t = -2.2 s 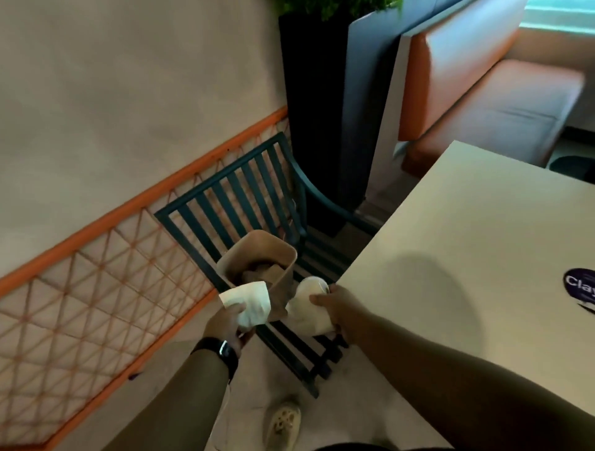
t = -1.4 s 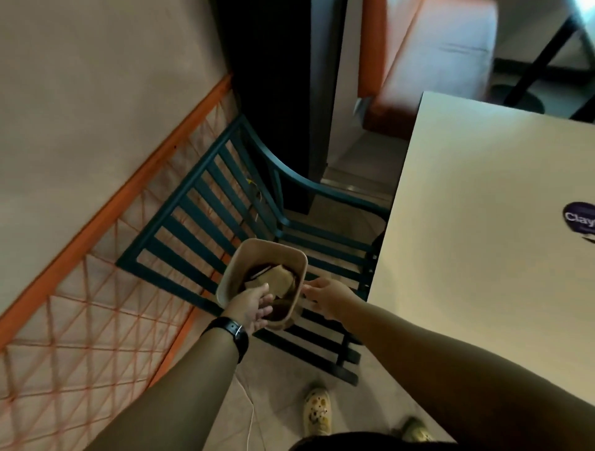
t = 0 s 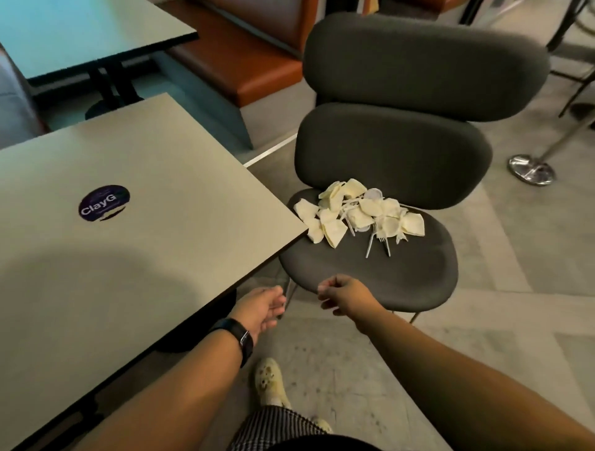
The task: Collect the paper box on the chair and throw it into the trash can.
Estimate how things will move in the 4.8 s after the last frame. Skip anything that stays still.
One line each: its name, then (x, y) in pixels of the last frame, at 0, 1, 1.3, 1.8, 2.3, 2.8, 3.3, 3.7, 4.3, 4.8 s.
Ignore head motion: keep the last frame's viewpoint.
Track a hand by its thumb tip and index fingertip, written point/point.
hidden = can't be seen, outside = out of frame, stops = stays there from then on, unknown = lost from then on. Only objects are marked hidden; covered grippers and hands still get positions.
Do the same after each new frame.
crushed white paper cup: (314, 230) (314, 230) (310, 228) (325, 240) (313, 219) (187, 346) outside outside outside outside
crushed white paper cup: (334, 232) (334, 232) (330, 237) (348, 250) (339, 220) (225, 313) outside outside outside outside
left hand: (280, 288)/(282, 292) (317, 231)/(304, 233) (313, 228)/(301, 234) (327, 234)/(316, 239) (313, 211)/(310, 216) (181, 346)/(184, 349) outside outside outside outside
right hand: (321, 291)/(321, 291) (339, 225)/(348, 224) (329, 229)/(343, 225) (353, 238)/(357, 238) (339, 198)/(339, 198) (213, 300)/(214, 294) outside outside outside outside

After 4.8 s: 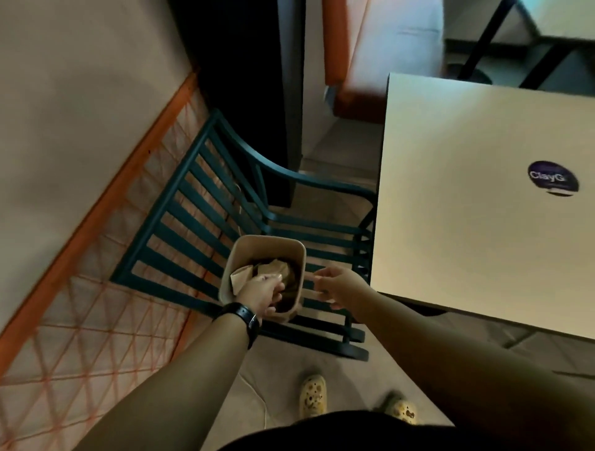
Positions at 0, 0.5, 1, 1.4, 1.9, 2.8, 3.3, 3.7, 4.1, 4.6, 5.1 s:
left hand: (279, 275)/(284, 278) (393, 277)/(393, 278) outside outside outside outside outside outside outside outside outside
right hand: (313, 281)/(312, 278) (414, 294)/(410, 289) outside outside outside outside outside outside outside outside outside

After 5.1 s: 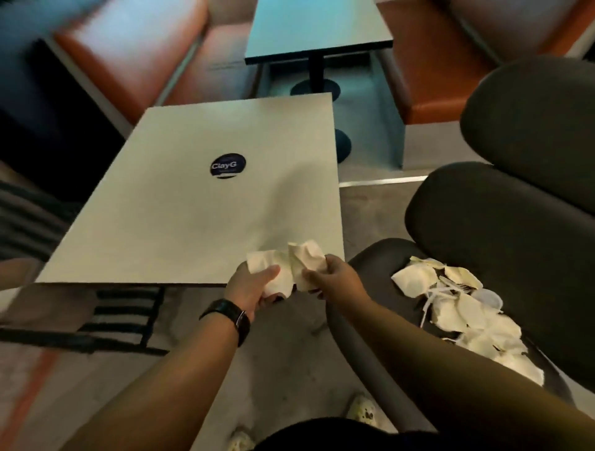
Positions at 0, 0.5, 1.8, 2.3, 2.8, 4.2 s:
crushed white paper cup: (271, 272) (61, 349) outside hidden hidden hidden
crushed white paper cup: (307, 262) (92, 318) outside hidden hidden hidden
left hand: (276, 267)/(275, 262) (54, 347)/(55, 336) outside outside (47, 273)/(55, 273) (379, 270)/(380, 269)
right hand: (305, 271)/(308, 263) (84, 336)/(95, 325) outside outside (62, 279)/(70, 279) (388, 311)/(386, 312)

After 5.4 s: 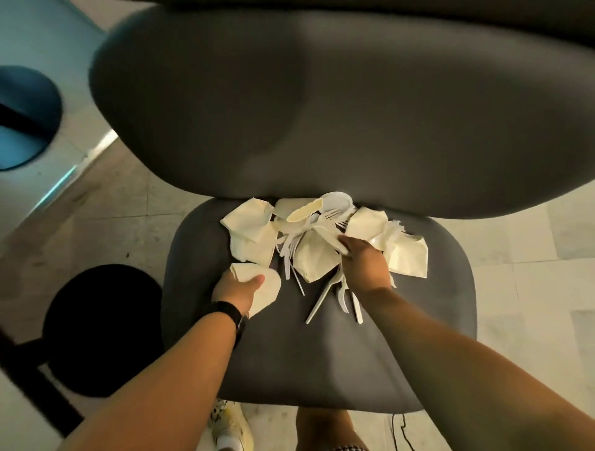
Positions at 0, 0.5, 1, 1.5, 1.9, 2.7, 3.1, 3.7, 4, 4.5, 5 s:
crushed white paper cup: (258, 286) (186, 319) outside outside outside outside outside hidden hidden hidden hidden
crushed white paper cup: (331, 238) (257, 276) outside hidden hidden outside outside hidden hidden hidden hidden
left hand: (264, 276)/(243, 275) (177, 304)/(177, 296) outside outside unknown
right hand: (348, 254)/(338, 235) (280, 279)/(274, 285) outside unknown

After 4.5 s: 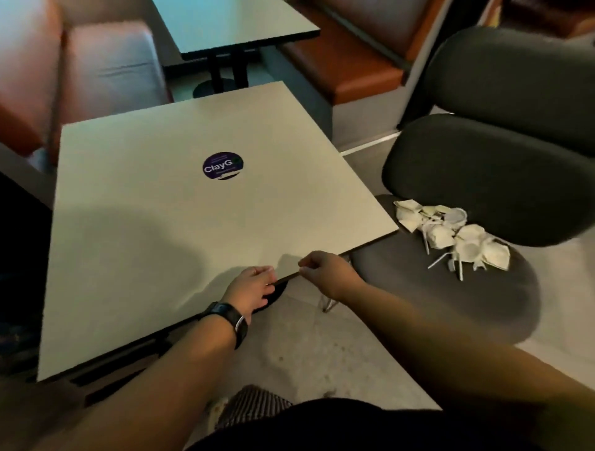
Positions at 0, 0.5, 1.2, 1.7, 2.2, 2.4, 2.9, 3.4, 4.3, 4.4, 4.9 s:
crushed white paper cup: (440, 236) (440, 236) (440, 236) (445, 235) (437, 243) (440, 244) (443, 220) (425, 184) (159, 305) (127, 320) outside
crushed white paper cup: (468, 251) (468, 251) (468, 251) (467, 252) (458, 260) (461, 264) (484, 248) (432, 204) (209, 268) (184, 275) (37, 352)
left hand: (275, 272)/(276, 272) (387, 221)/(390, 222) (446, 212)/(444, 216) (446, 232)/(431, 228) (438, 246)/(424, 231) (441, 242)/(429, 241) (440, 221)/(431, 222) (416, 189)/(409, 192) (158, 309)/(157, 316) (128, 325)/(131, 332) outside
right hand: (299, 268)/(299, 265) (418, 241)/(416, 241) (477, 246)/(476, 247) (476, 245)/(484, 245) (469, 259)/(477, 255) (471, 258)/(475, 259) (497, 238)/(498, 241) (449, 191)/(447, 190) (207, 265)/(211, 258) (178, 272)/(182, 264) outside/(3, 346)

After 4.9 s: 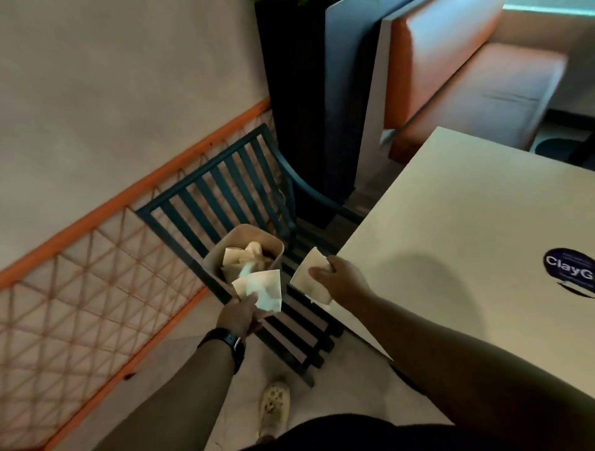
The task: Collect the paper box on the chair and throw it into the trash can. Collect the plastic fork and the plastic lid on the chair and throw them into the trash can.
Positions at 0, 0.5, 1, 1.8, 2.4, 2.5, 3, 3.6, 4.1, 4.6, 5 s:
crushed white paper cup: (260, 291) (195, 241) (210, 249) (216, 259) hidden hidden hidden hidden hidden hidden hidden
crushed white paper cup: (311, 275) (248, 238) (260, 254) (260, 254) hidden hidden hidden hidden hidden hidden hidden
left hand: (255, 293)/(254, 296) (198, 243)/(197, 250) (215, 251)/(207, 252) (335, 279)/(338, 281) outside outside outside outside outside outside outside
right hand: (311, 267)/(316, 266) (236, 224)/(245, 227) (245, 260)/(251, 262) (349, 299)/(353, 295) outside outside outside outside outside outside outside

